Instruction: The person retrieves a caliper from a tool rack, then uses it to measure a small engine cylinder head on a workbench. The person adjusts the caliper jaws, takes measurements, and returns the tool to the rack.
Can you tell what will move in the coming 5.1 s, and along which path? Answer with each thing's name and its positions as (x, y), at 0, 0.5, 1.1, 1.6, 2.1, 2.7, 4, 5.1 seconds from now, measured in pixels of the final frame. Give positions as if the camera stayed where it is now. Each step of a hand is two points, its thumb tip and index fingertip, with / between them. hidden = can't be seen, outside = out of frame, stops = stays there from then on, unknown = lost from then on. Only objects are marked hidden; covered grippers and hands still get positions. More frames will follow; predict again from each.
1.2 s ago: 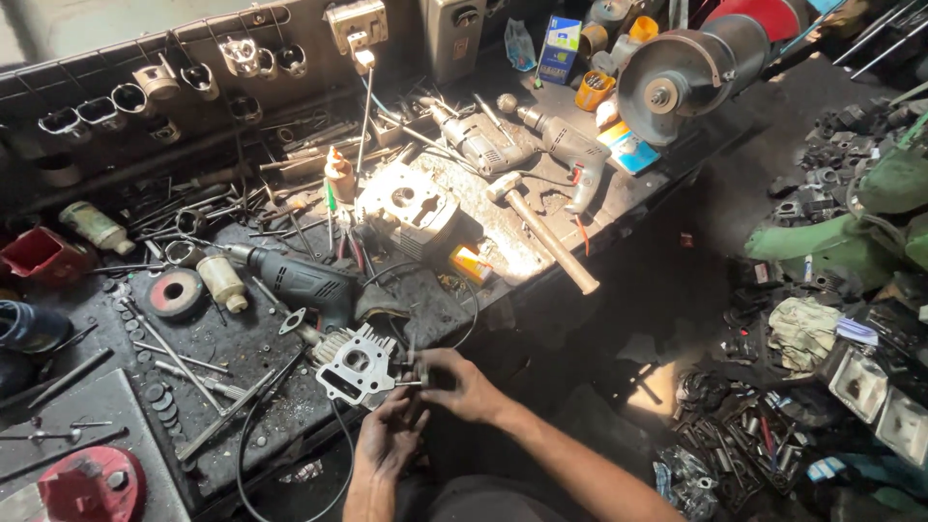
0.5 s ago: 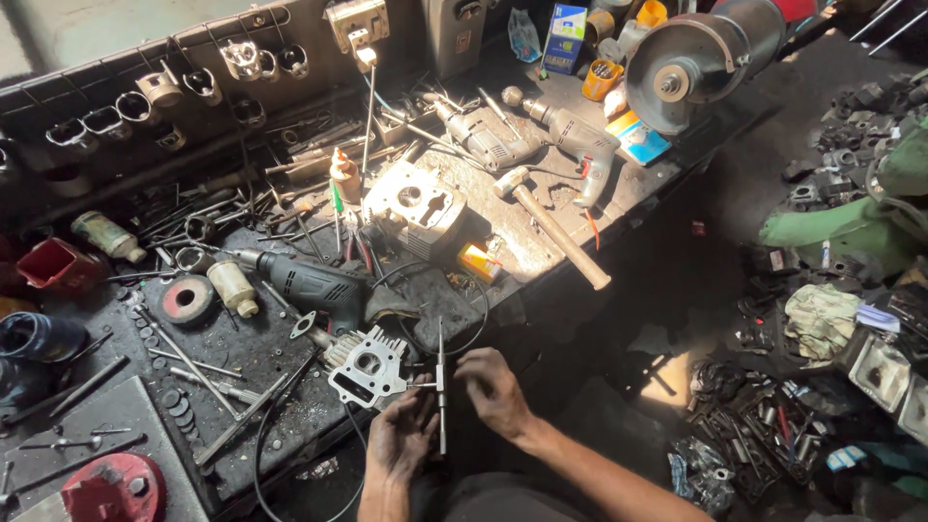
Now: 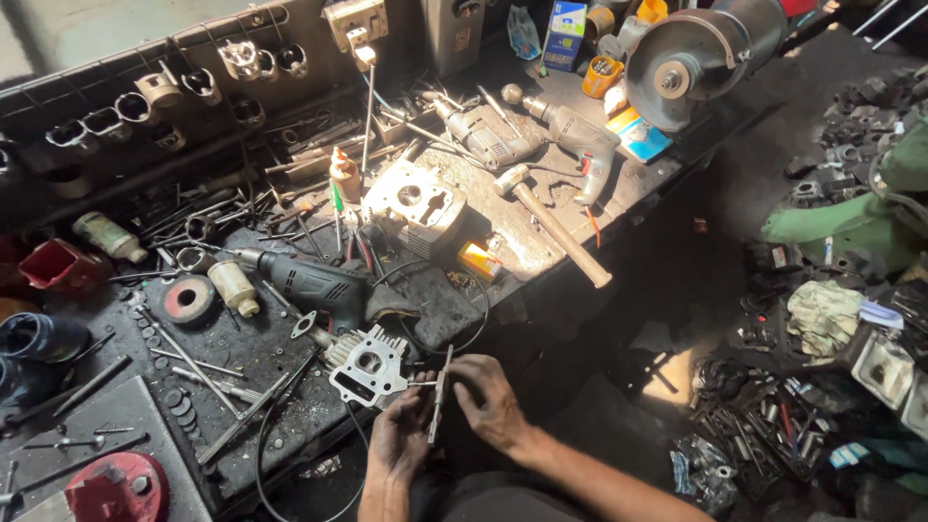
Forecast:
metal T-handle tap wrench: (439, 389) (441, 385) (436, 382) (442, 383) (443, 379) (457, 383) (503, 473) (529, 464)
left hand: (412, 402)/(422, 378) (405, 398)/(420, 389) (414, 402)/(427, 384) (421, 400)/(429, 378) (422, 402)/(430, 377) (439, 381)/(445, 364) (491, 476)/(494, 457) (542, 440)/(540, 443)
right hand: (457, 384)/(455, 367) (459, 404)/(430, 398) (443, 399)/(434, 363) (436, 389)/(433, 372) (442, 393)/(433, 360) (450, 384)/(448, 372) (582, 505)/(547, 442) (560, 481)/(557, 470)

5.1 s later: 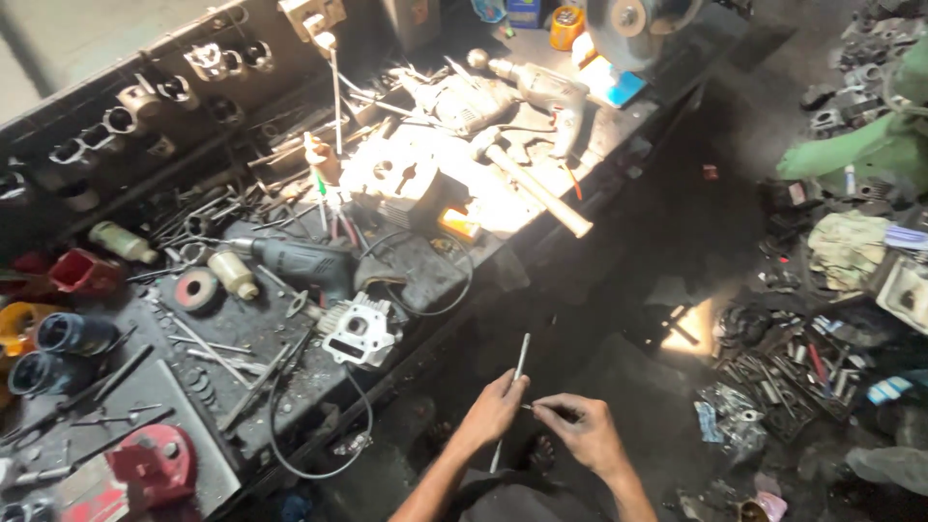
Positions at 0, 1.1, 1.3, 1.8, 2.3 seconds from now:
metal T-handle tap wrench: (512, 399) (487, 385) (513, 397) (509, 450) outside
small silver engine cylinder head: (358, 331) (358, 331) (358, 331) (382, 336) (407, 365)
left hand: (523, 377)/(525, 382) (465, 394)/(447, 355) (349, 348)/(335, 338) (289, 323)/(326, 314) (408, 344)/(422, 335)
right hand: (538, 410)/(536, 400) (520, 361)/(499, 369) (511, 365)/(499, 395) (495, 437)/(506, 451) outside

